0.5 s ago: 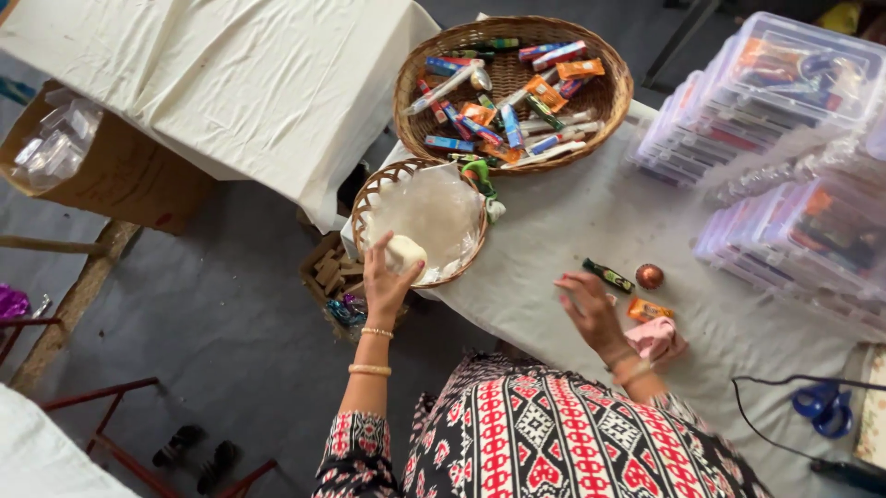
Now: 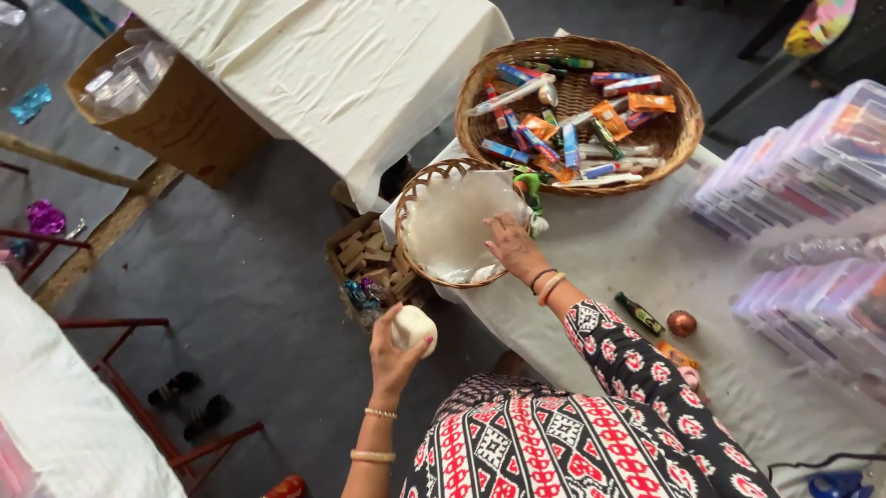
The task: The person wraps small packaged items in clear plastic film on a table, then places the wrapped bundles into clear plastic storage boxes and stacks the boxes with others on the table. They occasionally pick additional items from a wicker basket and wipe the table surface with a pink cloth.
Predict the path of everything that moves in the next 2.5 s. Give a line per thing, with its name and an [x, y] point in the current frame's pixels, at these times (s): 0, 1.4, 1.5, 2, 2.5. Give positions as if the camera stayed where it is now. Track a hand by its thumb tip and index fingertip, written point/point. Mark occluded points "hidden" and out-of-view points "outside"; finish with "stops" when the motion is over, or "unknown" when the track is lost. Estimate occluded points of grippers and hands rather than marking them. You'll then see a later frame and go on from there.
white rounded lump: [414, 329] [453, 236] stops
clear plastic film piece: hidden [615, 359] [618, 361] [589, 327] [563, 298]
small red toothpaste box: hidden [618, 312] [618, 312] [618, 312] [652, 320]
small dark green bottle: [640, 313] [640, 313] [640, 313] [636, 302] [667, 314]
pink cloth: [689, 376] [676, 371] [678, 366] [719, 384] [719, 384]
left hand: [429, 338]/[400, 305] [485, 248]/[473, 208] [530, 256]/[522, 218] [562, 286]/[563, 285] [553, 281]/[547, 285]
right hand: [486, 245]/[481, 222] [665, 362]/[663, 356] [666, 356]/[665, 349] [632, 319]/[642, 303] [648, 335]/[655, 312]

